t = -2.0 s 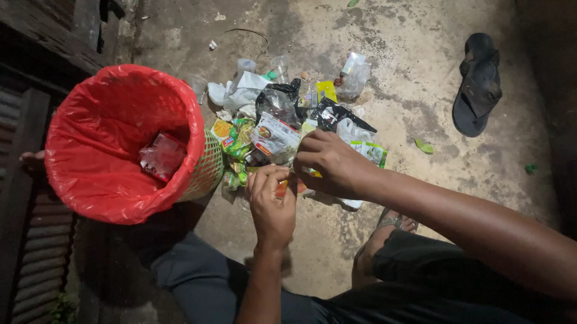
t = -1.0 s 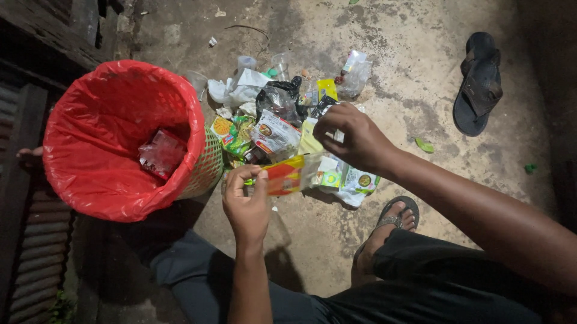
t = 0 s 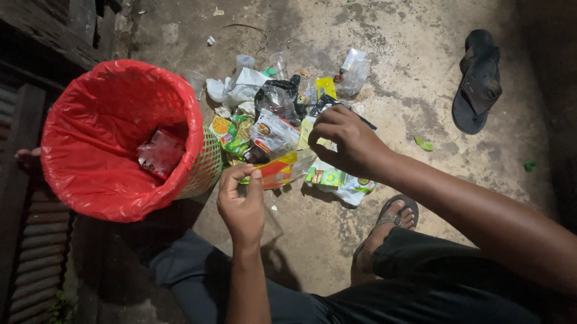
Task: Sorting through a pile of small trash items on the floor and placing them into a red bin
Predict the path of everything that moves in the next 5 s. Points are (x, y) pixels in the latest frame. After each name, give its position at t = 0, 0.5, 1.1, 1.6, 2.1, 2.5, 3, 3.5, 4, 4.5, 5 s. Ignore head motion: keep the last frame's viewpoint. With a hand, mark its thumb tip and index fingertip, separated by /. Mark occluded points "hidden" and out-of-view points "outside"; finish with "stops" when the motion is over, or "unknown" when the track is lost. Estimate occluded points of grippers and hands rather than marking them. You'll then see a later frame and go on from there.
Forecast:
red and yellow plastic wrapper: (281, 170) (276, 170) (277, 170) (283, 163) (292, 183) (297, 183) (303, 183) (303, 180) (303, 180) (304, 164) (307, 162)
left hand: (257, 173)/(253, 173) (249, 173)/(245, 173) (249, 173)/(245, 173) (252, 172)/(246, 169) (292, 179)/(292, 167) (296, 180)/(293, 170) (294, 180)/(293, 171) (290, 178)/(286, 172) (289, 179)/(286, 172) (280, 177)/(275, 172) (277, 175)/(273, 172)
right hand: (316, 147)/(315, 142) (312, 138)/(318, 136) (311, 147)/(312, 142) (313, 152)/(314, 148) (308, 174)/(305, 168) (308, 174)/(312, 168) (313, 170)/(314, 164) (315, 166)/(315, 160) (311, 162)/(314, 158) (327, 147)/(326, 142) (331, 140)/(328, 136)

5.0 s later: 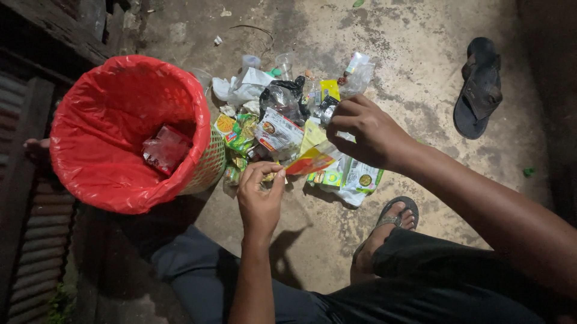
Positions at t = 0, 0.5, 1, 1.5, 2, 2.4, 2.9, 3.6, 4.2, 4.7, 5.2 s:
red and yellow plastic wrapper: (311, 160) (316, 159) (319, 156) (315, 134) (310, 130) (309, 132) (304, 130) (294, 139) (292, 136) (293, 135) (290, 127)
left hand: (281, 173)/(278, 169) (287, 171)/(285, 165) (296, 170)/(293, 161) (297, 175)/(289, 158) (298, 169)/(295, 158) (297, 172)/(295, 164) (282, 169)/(283, 169) (280, 169)/(280, 169) (279, 168)/(280, 168) (278, 169)/(279, 169) (270, 168)/(271, 163)
right hand: (335, 140)/(333, 135) (338, 137)/(334, 131) (343, 134)/(342, 129) (353, 115)/(353, 111) (357, 114)/(354, 113) (355, 112)/(353, 114) (353, 116)/(354, 119) (380, 147)/(381, 136) (370, 141)/(379, 147) (372, 154)/(378, 156) (361, 162)/(362, 158)

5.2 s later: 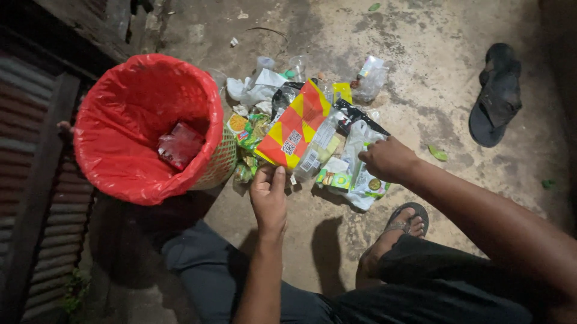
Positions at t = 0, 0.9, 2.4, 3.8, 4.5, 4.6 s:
red and yellow plastic wrapper: (301, 129) (199, 101) (176, 142) (181, 143) stops
left hand: (281, 168)/(282, 164) (180, 169)/(178, 163) (149, 170)/(154, 159) (325, 188)/(325, 203) (329, 189)/(327, 186) (332, 188)/(329, 183)

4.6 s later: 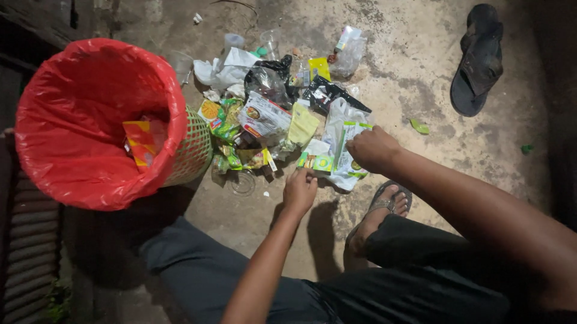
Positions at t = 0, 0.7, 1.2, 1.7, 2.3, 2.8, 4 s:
small green cardboard box: (316, 159) (316, 159) (316, 159) (305, 159) (316, 158) (288, 158) (272, 166)
left hand: (315, 180)/(312, 174) (319, 171)/(325, 156) (318, 171)/(327, 157) (317, 177)/(323, 165) (317, 179)/(318, 151) (295, 173)/(270, 148) (282, 185)/(255, 157)
right hand: (359, 154)/(361, 154) (356, 152)/(356, 148) (356, 152)/(355, 148) (354, 152)/(354, 149) (354, 149)/(358, 150) (349, 143)/(360, 146) (307, 144)/(302, 133)

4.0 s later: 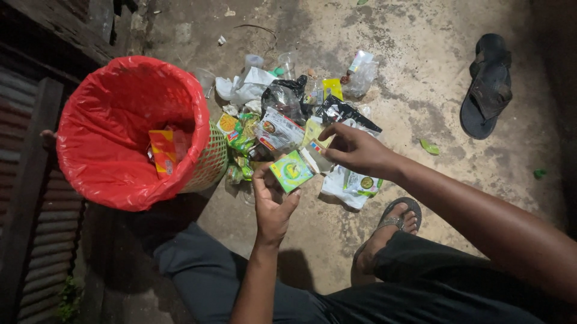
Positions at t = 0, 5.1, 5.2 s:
right hand: (323, 154)/(319, 143) (470, 214)/(472, 210) (427, 201)/(428, 189)

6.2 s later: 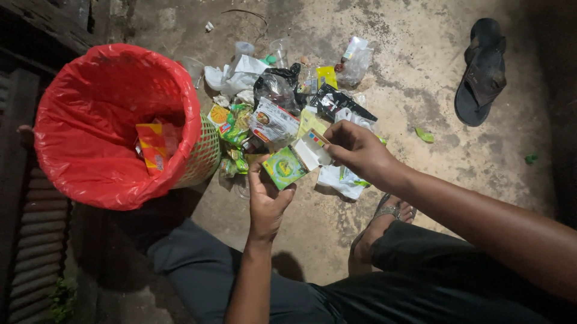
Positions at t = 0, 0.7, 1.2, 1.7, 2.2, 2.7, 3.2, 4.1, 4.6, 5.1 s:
small green cardboard box: (288, 167) (296, 174) (302, 175) (304, 178) (304, 179) (297, 179) (294, 179) (299, 194) stops
left hand: (291, 189)/(269, 157) (315, 195)/(276, 153) (322, 192)/(282, 150) (320, 187)/(290, 153) (318, 187)/(291, 153) (312, 181)/(285, 152) (310, 181)/(282, 154) (302, 181)/(295, 159) stops
right hand: (327, 148)/(325, 141) (327, 149)/(325, 145) (321, 162)/(321, 156) (317, 168)/(315, 164) (317, 168)/(316, 167) (316, 167)/(311, 167) (315, 177)/(304, 168) (313, 176)/(303, 169) (312, 180)/(303, 171) (313, 182)/(309, 172)

